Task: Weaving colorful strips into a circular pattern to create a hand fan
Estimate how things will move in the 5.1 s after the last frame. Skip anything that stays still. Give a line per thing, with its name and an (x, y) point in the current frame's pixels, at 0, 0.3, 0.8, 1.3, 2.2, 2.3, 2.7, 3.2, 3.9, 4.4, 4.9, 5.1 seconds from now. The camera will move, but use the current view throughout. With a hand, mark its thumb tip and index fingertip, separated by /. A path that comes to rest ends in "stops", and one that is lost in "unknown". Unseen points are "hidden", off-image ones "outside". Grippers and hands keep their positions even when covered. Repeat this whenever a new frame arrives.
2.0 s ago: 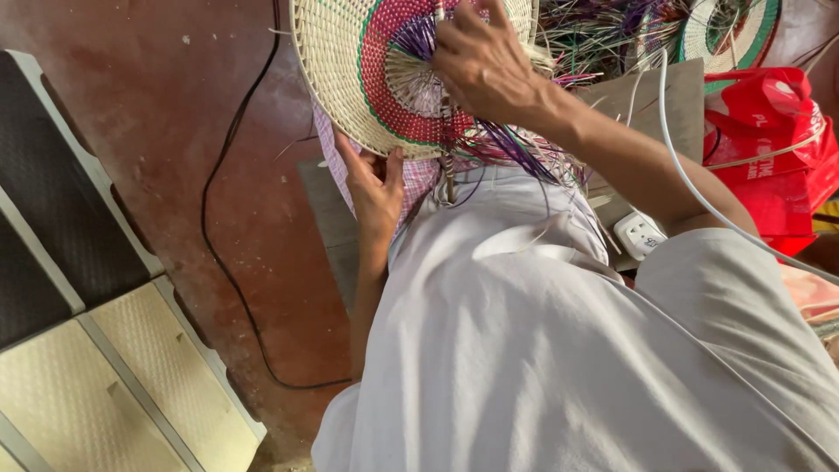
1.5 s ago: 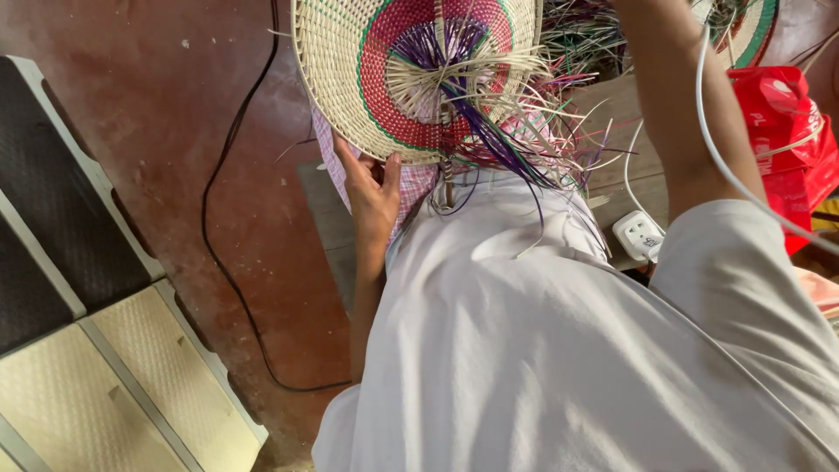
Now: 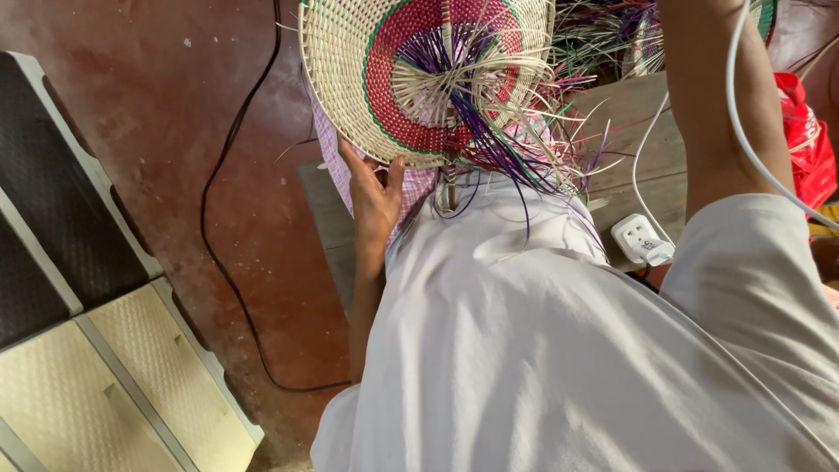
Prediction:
round woven hand fan with loose strips: (426, 51) (419, 49) (420, 44) (422, 44) (387, 45) (385, 47) (379, 53) (309, 87) (169, 42) (250, 15) (351, 77) (377, 98)
left hand: (397, 155)/(338, 126) (390, 152)/(332, 121) (398, 144)/(339, 114) (400, 144)/(342, 114) (380, 158)/(323, 134) (380, 160)/(321, 140) (369, 165)/(322, 143) (209, 170)/(197, 152) (158, 162)/(151, 145) (271, 122)/(265, 96) (299, 183)/(296, 149) (316, 169)/(297, 141)

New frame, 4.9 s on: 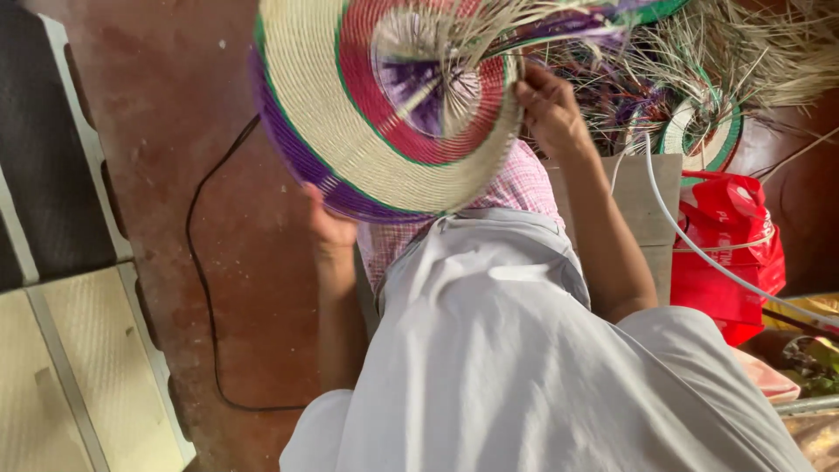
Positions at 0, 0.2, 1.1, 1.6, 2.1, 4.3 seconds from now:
round woven hand fan with loose strips: (389, 100) (408, 123) (413, 134) (417, 137) (420, 138) (421, 125)
left hand: (319, 184)/(321, 154) (339, 174)/(326, 146) (363, 188)/(346, 164) (371, 193)/(347, 168) (375, 196)/(350, 166) (383, 196)/(376, 193)
right hand: (522, 90)/(510, 84) (520, 91)/(507, 85) (519, 69)/(517, 57) (441, 119)/(445, 121) (438, 135)/(450, 132) (449, 127)/(448, 114)

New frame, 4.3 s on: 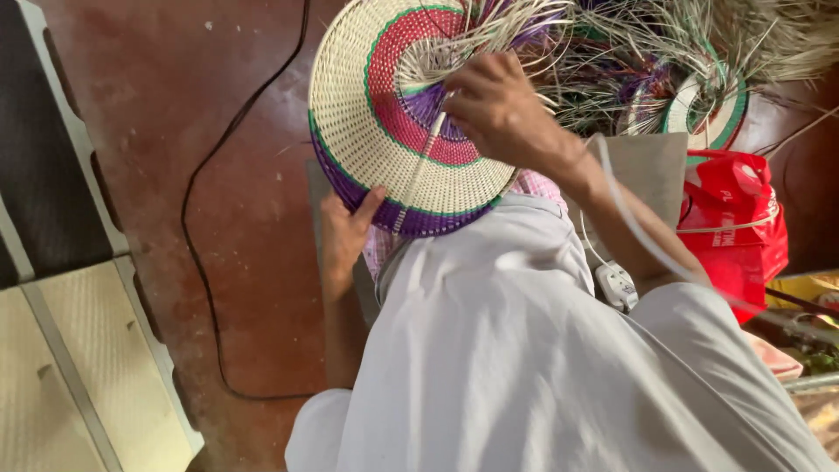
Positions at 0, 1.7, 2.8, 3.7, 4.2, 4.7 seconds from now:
round woven hand fan with loose strips: (419, 115) (426, 121) (432, 121) (429, 121) (406, 123) (405, 127)
left hand: (382, 191)/(375, 186) (391, 201)/(382, 199) (393, 208)/(387, 208) (391, 191)/(378, 207) (368, 201)/(357, 218) (373, 202)/(363, 203)
right hand: (449, 116)/(447, 104) (475, 85)/(471, 93) (483, 87)/(489, 100) unknown

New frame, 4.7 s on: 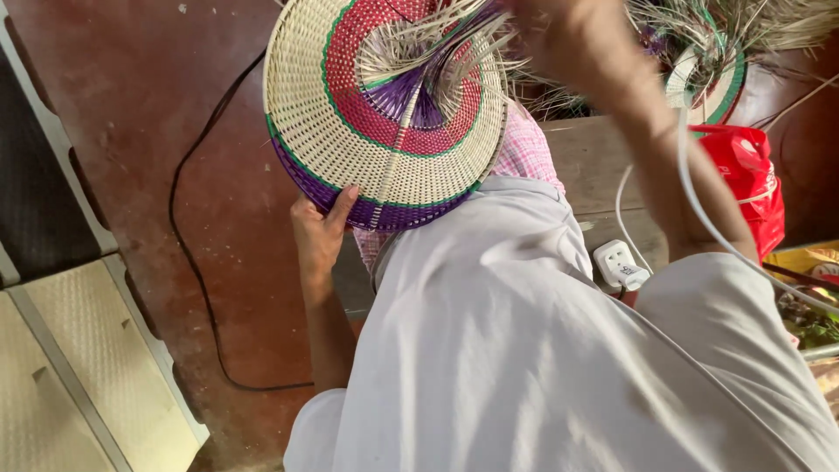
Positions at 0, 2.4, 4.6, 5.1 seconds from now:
left hand: (356, 190)/(346, 190) (361, 192)/(340, 175) (365, 202)/(363, 222) (370, 200)/(367, 212)
right hand: (521, 3)/(520, 6) (502, 17)/(483, 20) unknown

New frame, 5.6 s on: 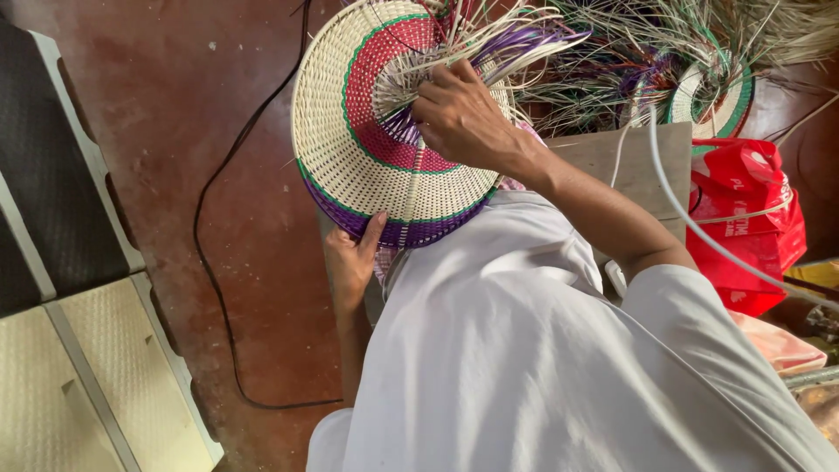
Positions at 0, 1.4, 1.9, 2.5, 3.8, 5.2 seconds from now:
round woven hand fan with loose strips: (404, 125) (355, 146) (373, 127) (373, 127) (386, 129) (386, 129)
left hand: (384, 216)/(381, 225) (345, 233)/(348, 252) (364, 218)/(364, 230) (365, 219)/(357, 220) (333, 206)/(323, 196) (339, 208)/(330, 201)

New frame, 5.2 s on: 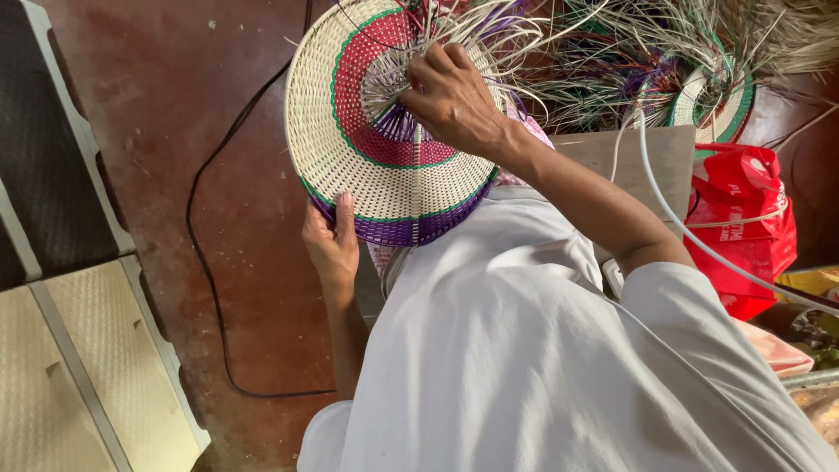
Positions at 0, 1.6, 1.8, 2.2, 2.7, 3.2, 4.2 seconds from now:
round woven hand fan with loose strips: (397, 121) (417, 122) (416, 118) stops
right hand: (399, 100)/(412, 99) (642, 1)/outside unknown

